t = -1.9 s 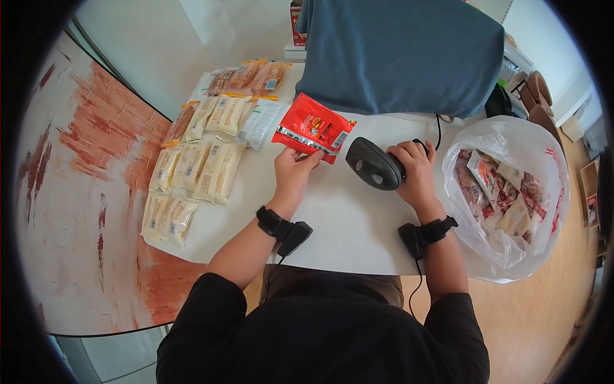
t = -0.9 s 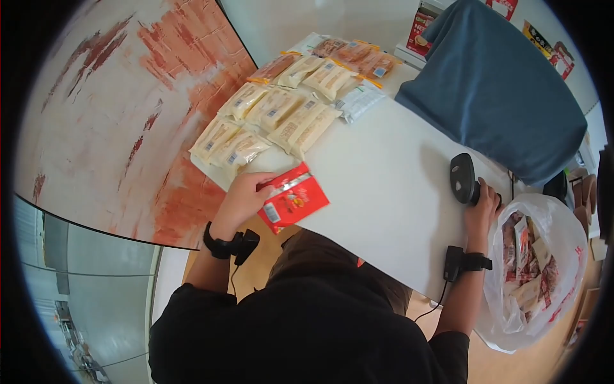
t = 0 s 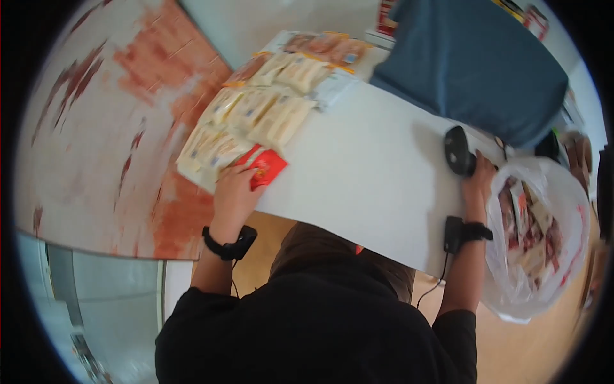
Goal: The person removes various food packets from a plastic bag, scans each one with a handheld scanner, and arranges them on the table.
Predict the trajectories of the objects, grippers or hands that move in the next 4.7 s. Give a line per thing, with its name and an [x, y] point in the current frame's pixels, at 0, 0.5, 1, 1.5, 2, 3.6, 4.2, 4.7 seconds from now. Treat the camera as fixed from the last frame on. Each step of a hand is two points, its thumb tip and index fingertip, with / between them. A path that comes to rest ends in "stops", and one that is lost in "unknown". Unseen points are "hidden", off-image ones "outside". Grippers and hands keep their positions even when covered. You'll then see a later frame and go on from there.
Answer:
black handheld barcode scanner: [463, 155] [466, 155] [467, 154] [467, 154] [467, 154] [448, 155] [449, 155] [469, 158]
white packet with green label: [519, 207] [519, 207] [520, 198] [546, 193] [419, 138] [405, 120] [405, 120] [377, 94]
left hand: [262, 186]/[253, 172] [401, 154]/[407, 156] [394, 147]/[403, 145] [396, 147]/[404, 145] [408, 158]/[413, 150] [394, 138]/[394, 126] [393, 139]/[394, 127] [374, 114]/[376, 105]
right hand: [474, 177]/[477, 149] [484, 171]/[483, 145] [520, 216]/[526, 201] [545, 198]/[541, 190] [447, 145]/[444, 136] [451, 164]/[453, 147] [452, 164]/[454, 147] [475, 175]/[476, 150]

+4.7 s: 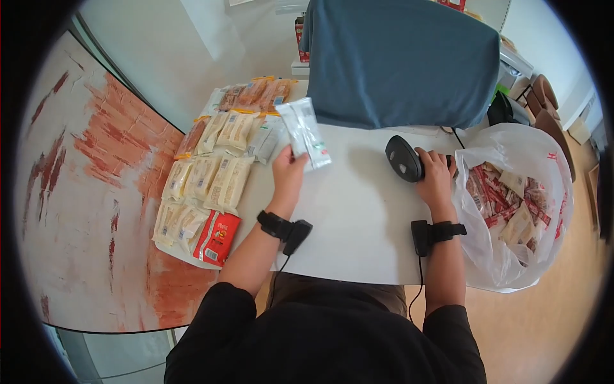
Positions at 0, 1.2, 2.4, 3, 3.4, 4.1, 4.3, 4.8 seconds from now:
black handheld barcode scanner: [413, 160] [407, 158] [408, 157] [408, 157] [402, 166] [386, 181] stops
white packet with green label: [304, 133] [302, 98] stops
cream pastry packet: [518, 227] [518, 227] [519, 197] [345, 170] [322, 150] [328, 150] stops
left hand: [305, 154]/[305, 144] [322, 126]/[323, 119] [341, 190]/[347, 187] [340, 182]/[344, 174] [322, 167]/[323, 158] [325, 170]/[325, 160] stops
right hand: [425, 175]/[417, 151] [421, 171]/[418, 147] [528, 192]/[531, 185] [414, 167]/[413, 143] [416, 178]/[406, 157] [393, 183]/[388, 171] stops

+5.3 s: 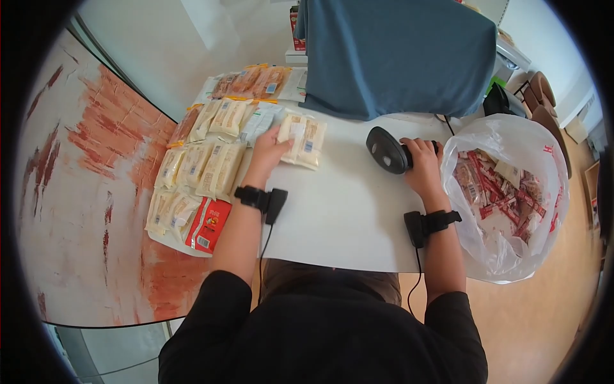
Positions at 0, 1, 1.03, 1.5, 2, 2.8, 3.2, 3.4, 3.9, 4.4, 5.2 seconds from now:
black handheld barcode scanner: [395, 151] [403, 145] [403, 145] [403, 145] [403, 145] [393, 160] [382, 169] [381, 168] [379, 170] [378, 169] [397, 151]
cream pastry packet: [301, 139] [291, 126] stops
cream pastry packet: [508, 173] [508, 173] [508, 173] [508, 176] [415, 167] [320, 126] [330, 130] [334, 131] [335, 133] [333, 134] [341, 149]
left hand: [293, 140]/[292, 126] [340, 168]/[346, 162] [339, 166]/[345, 161] [340, 167]/[346, 163] [349, 172]/[360, 185] [316, 141]/[316, 132] [325, 147]/[323, 135] [327, 149]/[324, 137] [328, 151]/[325, 137] [329, 150]/[326, 139] [337, 169]/[336, 139]
right hand: [414, 163]/[403, 143] [487, 154]/[486, 134] [494, 157]/[493, 139] [517, 179]/[519, 180] [433, 176]/[433, 174] [397, 167]/[392, 150] [385, 170]/[380, 158] [384, 171]/[380, 159] [383, 172]/[378, 159] [382, 172]/[379, 158] [415, 167]/[411, 133]

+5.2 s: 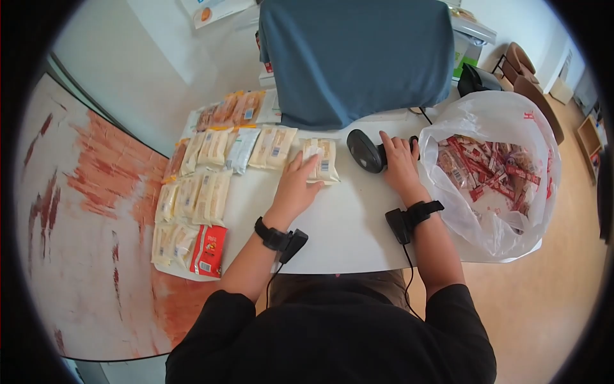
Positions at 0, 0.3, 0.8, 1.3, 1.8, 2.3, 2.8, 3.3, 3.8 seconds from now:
black handheld barcode scanner: [374, 152] [375, 152] [375, 151] [375, 151] [375, 151] [375, 151] [375, 151] [373, 151] [360, 168]
cream pastry packet: [319, 160] [314, 133] stops
clear purple-labelled snack packet: [520, 161] [520, 161] [520, 161] [521, 160] [436, 128] [307, 162] [336, 167] [304, 154] [296, 152]
left hand: [317, 180]/[311, 152] [314, 156]/[310, 132] [302, 172]/[306, 169] [306, 175]/[311, 172] [320, 182]/[327, 180] [307, 171]/[308, 162] [314, 180]/[300, 155] [307, 175]/[302, 161] [300, 171]/[287, 150]
right hand: [394, 164]/[383, 132] [393, 165]/[383, 138] [404, 165]/[390, 136] [527, 165]/[528, 160] [459, 141]/[456, 129] [347, 167]/[337, 153] [342, 171]/[342, 153] [398, 162]/[384, 138] [363, 171]/[359, 158]

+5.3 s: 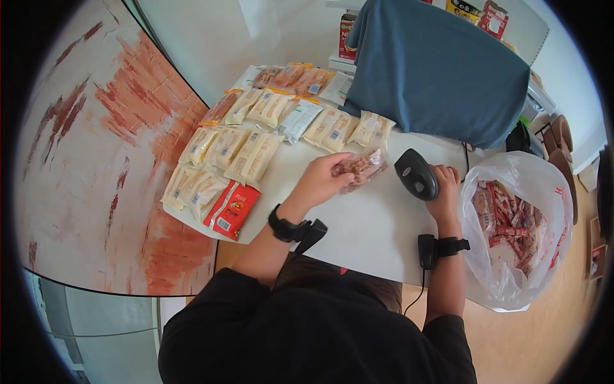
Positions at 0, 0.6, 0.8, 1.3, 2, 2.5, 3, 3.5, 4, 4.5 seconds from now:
clear purple-labelled snack packet: [360, 170] [294, 158] [297, 157] [287, 164] stops
clear packet of brown snacks: hidden hidden hidden [544, 224] [535, 221] [521, 186] [361, 156] [356, 154] [397, 173] [378, 171]
left hand: [349, 177]/[349, 156] [300, 172]/[299, 153] [305, 168]/[308, 152] [373, 179]/[378, 177] [373, 181]/[380, 181] [379, 187]/[386, 188] [367, 163]/[373, 161] [364, 157]/[367, 157] [361, 157]/[387, 165] [366, 171]/[367, 162]
right hand: [428, 183]/[428, 167] [439, 182]/[439, 159] [439, 185]/[440, 159] [498, 211]/[496, 192] [542, 236]/[547, 236] [524, 196]/[532, 183] [391, 188]/[380, 173] [431, 183]/[429, 160] [426, 174]/[421, 174] [443, 186]/[439, 162]

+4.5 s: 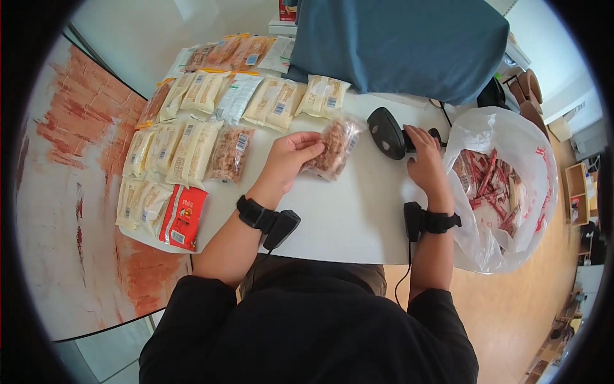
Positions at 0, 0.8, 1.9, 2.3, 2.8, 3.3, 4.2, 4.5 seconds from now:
black handheld barcode scanner: [396, 135] [381, 154] [382, 150] [398, 135] stops
clear packet of brown snacks: [335, 147] [323, 123] [318, 140] [313, 158] [263, 158] [263, 151] stops
clear packet of brown biscuits: [464, 177] [464, 177] [464, 177] [464, 177] [464, 177] [464, 177] [463, 169] [471, 148]
left hand: [321, 147]/[321, 136] [320, 147]/[308, 113] [320, 152]/[308, 119] [314, 164]/[309, 134] [269, 164]/[266, 143] [333, 158]/[328, 140] [330, 156]/[336, 148] [334, 159]/[343, 155]
right hand: [414, 152]/[408, 126] [385, 159]/[386, 143] [388, 155]/[388, 137] [409, 149]/[405, 119] [412, 151]/[408, 117] [412, 155]/[409, 121] [458, 176]/[473, 164] [469, 167]/[485, 139]

